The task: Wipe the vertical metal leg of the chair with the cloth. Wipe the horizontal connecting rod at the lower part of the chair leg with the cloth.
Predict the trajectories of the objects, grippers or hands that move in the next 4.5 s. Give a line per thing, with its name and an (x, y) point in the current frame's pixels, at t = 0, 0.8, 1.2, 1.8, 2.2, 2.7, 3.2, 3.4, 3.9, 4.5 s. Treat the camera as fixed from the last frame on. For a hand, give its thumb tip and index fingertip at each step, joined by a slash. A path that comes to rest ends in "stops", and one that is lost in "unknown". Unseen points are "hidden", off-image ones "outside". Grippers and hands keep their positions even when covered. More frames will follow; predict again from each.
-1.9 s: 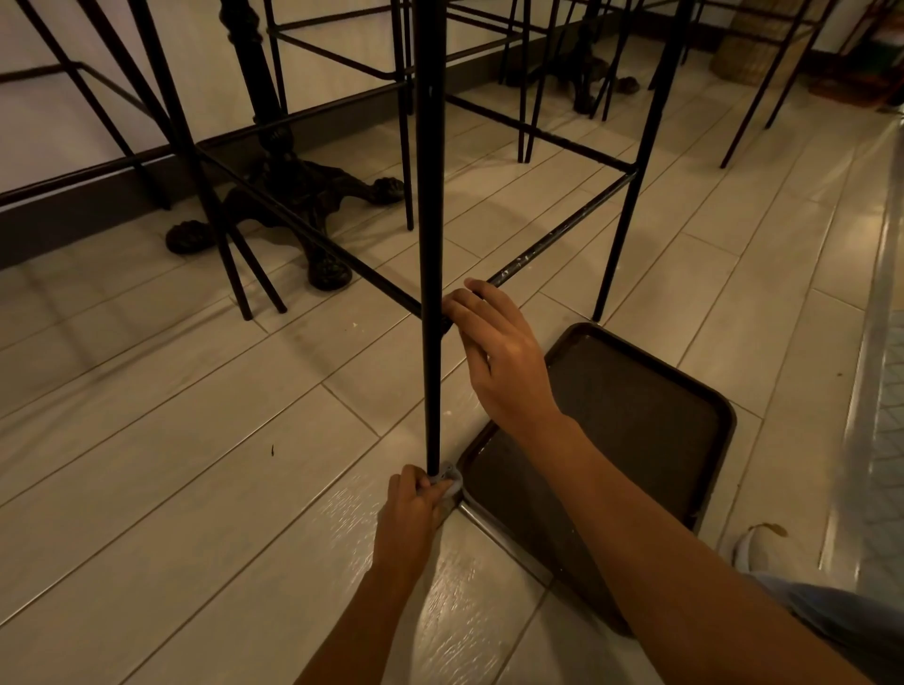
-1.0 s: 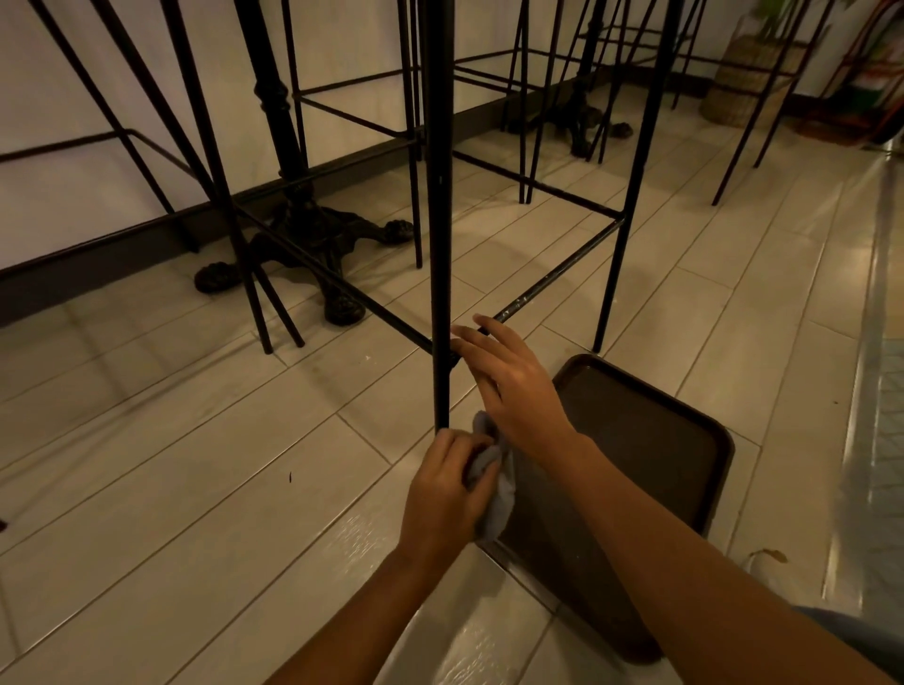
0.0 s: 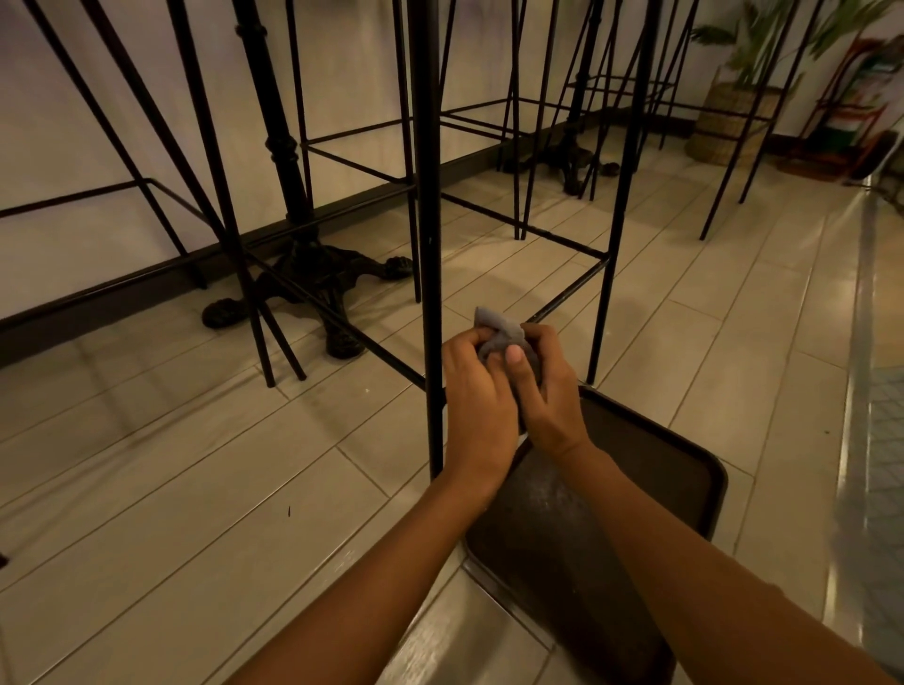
small grey cloth: (503, 336) (470, 384) (452, 413) (467, 387) (468, 388) (481, 363) (483, 359) (489, 351) (497, 348) (511, 356)
left hand: (502, 344)/(500, 325) (440, 310)/(446, 283) (438, 310)/(451, 285) (437, 311)/(449, 288) (438, 309)/(450, 288) (437, 311)/(438, 281) (438, 312)/(432, 272) (439, 312)/(431, 274) (445, 315)/(437, 275) (504, 362)/(505, 306)
right hand: (507, 346)/(503, 334) (470, 356)/(463, 333) (451, 379)/(438, 362) (476, 360)/(457, 345) (471, 370)/(457, 352) (491, 358)/(475, 338) (493, 364)/(480, 342) (498, 357)/(486, 334) (505, 358)/(494, 333) (499, 361)/(495, 332)

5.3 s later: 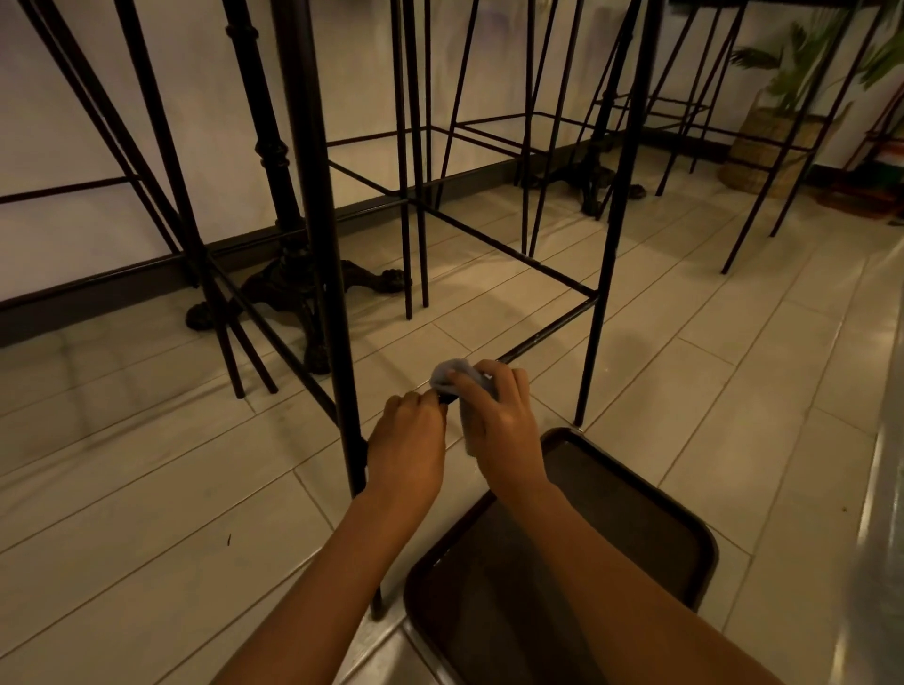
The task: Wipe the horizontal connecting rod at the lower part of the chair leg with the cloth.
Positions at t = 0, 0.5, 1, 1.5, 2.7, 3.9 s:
small grey cloth: (458, 381) (481, 361) (480, 361) (478, 353) (513, 338) (538, 325)
left hand: (434, 419)/(438, 391) (455, 392)/(442, 382) (450, 406)/(434, 415) (454, 397)/(435, 404) stops
right hand: (467, 401)/(454, 370) (493, 377)/(476, 355) (497, 384)/(477, 357) (496, 381)/(471, 357) (527, 364)/(504, 343) (549, 351)/(534, 321)

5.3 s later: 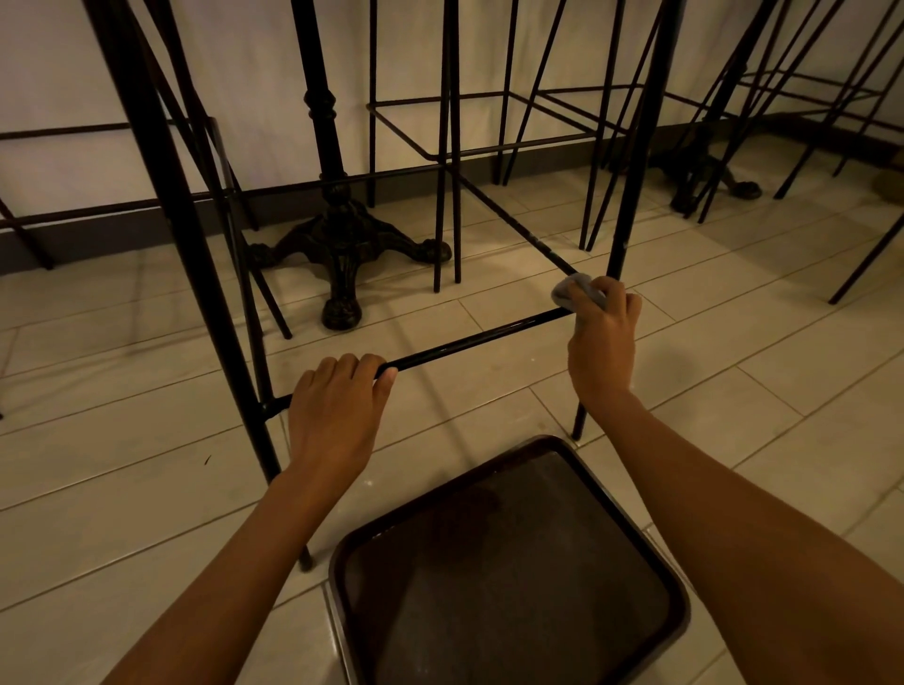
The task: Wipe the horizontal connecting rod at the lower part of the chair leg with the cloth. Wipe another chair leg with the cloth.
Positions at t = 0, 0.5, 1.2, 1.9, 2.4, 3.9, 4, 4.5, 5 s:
small grey cloth: (576, 291) (578, 295) (591, 291) (591, 291) (593, 290) (628, 67) (637, 46) outside outside
left hand: (385, 371)/(374, 370) (385, 372)/(373, 370) (436, 347)/(425, 330) (438, 354)/(428, 359) (473, 339)/(465, 326) outside outside outside outside
right hand: (590, 328)/(568, 286) (590, 334)/(570, 293) (605, 328)/(587, 285) (615, 331)/(594, 285) (610, 328)/(588, 283) (635, 211)/(638, 189) stops

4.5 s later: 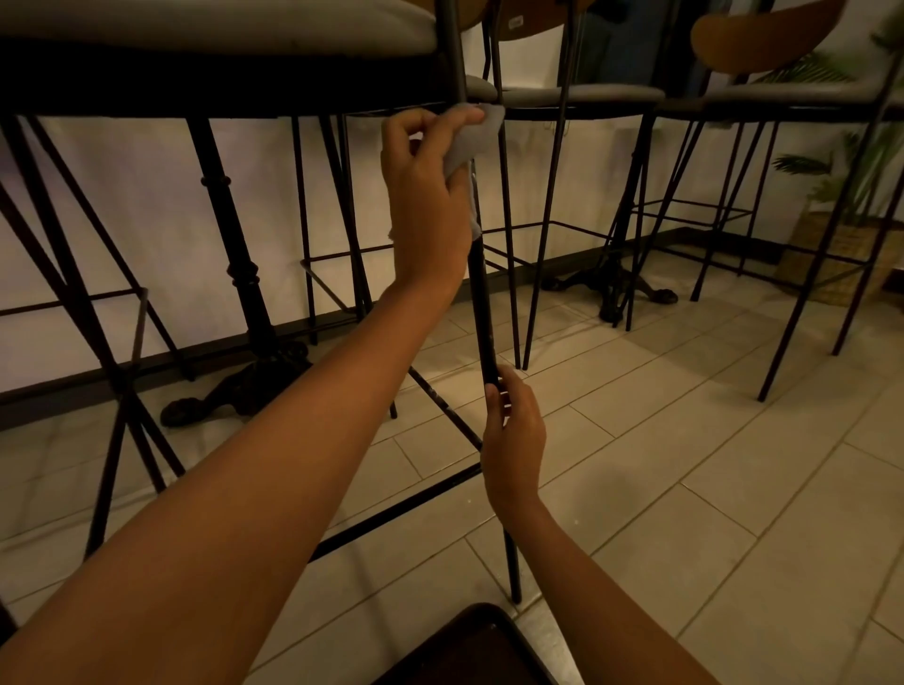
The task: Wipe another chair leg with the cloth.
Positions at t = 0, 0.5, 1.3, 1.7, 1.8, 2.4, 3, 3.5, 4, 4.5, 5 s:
small grey cloth: (472, 148) (482, 209) (487, 276) (493, 309) (496, 321) (502, 347) (497, 371) (498, 375) (504, 396) (503, 411) (507, 423)
left hand: (469, 159)/(470, 128) (475, 220)/(489, 191) (477, 295)/(485, 262) (497, 322)/(489, 293) (496, 330)/(487, 303) (503, 361)/(496, 328) (496, 380)/(495, 353) (498, 387)/(495, 356) (507, 404)/(501, 380) (499, 438)/(504, 398) (515, 443)/(501, 385)
right hand: (490, 389)/(493, 363) (491, 390)/(495, 364) (491, 389)/(497, 365) (492, 398)/(502, 375) (492, 402)/(499, 381) (494, 408)/(499, 388) (497, 418)/(499, 401) (498, 427)/(499, 411) (500, 434)/(502, 414) (519, 431)/(517, 410) (509, 425)/(502, 416)

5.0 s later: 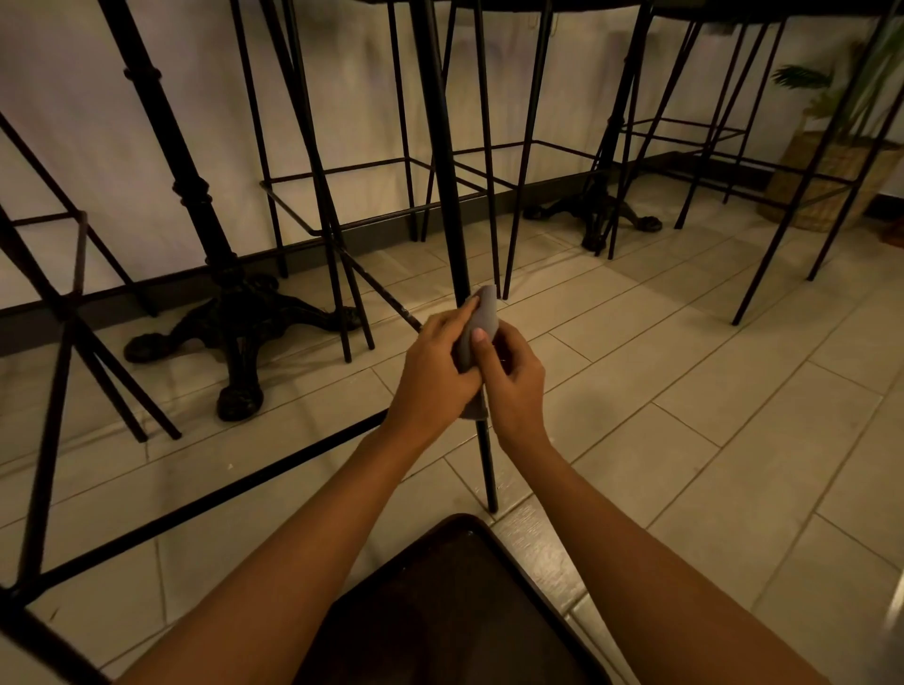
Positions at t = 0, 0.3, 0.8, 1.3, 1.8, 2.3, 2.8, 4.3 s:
small grey cloth: (479, 332) (488, 341) (464, 279) (460, 314) (463, 322) (470, 359) (475, 375) (479, 417)
left hand: (488, 351)/(473, 292) (453, 288)/(448, 261) (457, 215)/(442, 190) (458, 226)/(439, 193) (463, 238)/(456, 221) (465, 242)/(456, 221) (475, 306)/(464, 289) (476, 314)/(468, 297)
right hand: (481, 333)/(474, 326) (520, 315)/(516, 313) (469, 292)/(473, 267) (472, 327)/(478, 298) (479, 331)/(480, 302) (490, 361)/(485, 334) (489, 380)/(488, 358) (487, 408)/(486, 390)

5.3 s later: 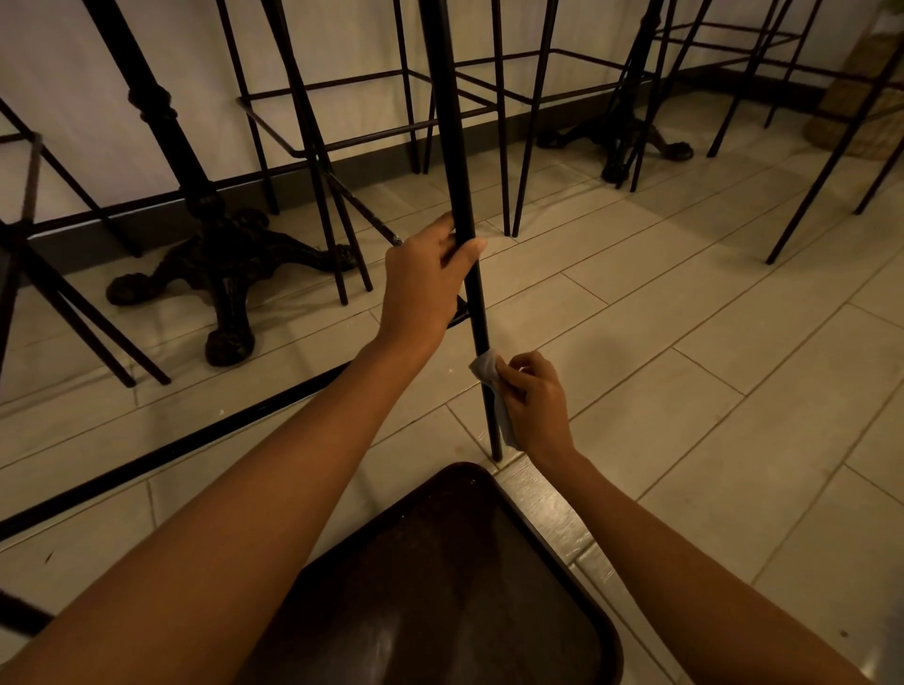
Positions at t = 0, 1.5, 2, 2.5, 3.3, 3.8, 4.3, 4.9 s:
small grey cloth: (494, 387) (498, 404) (493, 403) (493, 403) (494, 427) (500, 439) (499, 454) (499, 462)
left hand: (479, 238)/(470, 218) (484, 248)/(474, 234) (484, 280)/(473, 260) stops
right hand: (498, 374)/(495, 360) (499, 392)/(497, 380) (500, 401)/(499, 384) (499, 396)/(499, 379) (500, 415)/(502, 393) (507, 426)/(505, 411) (502, 433)/(498, 429) (503, 441)/(500, 432)

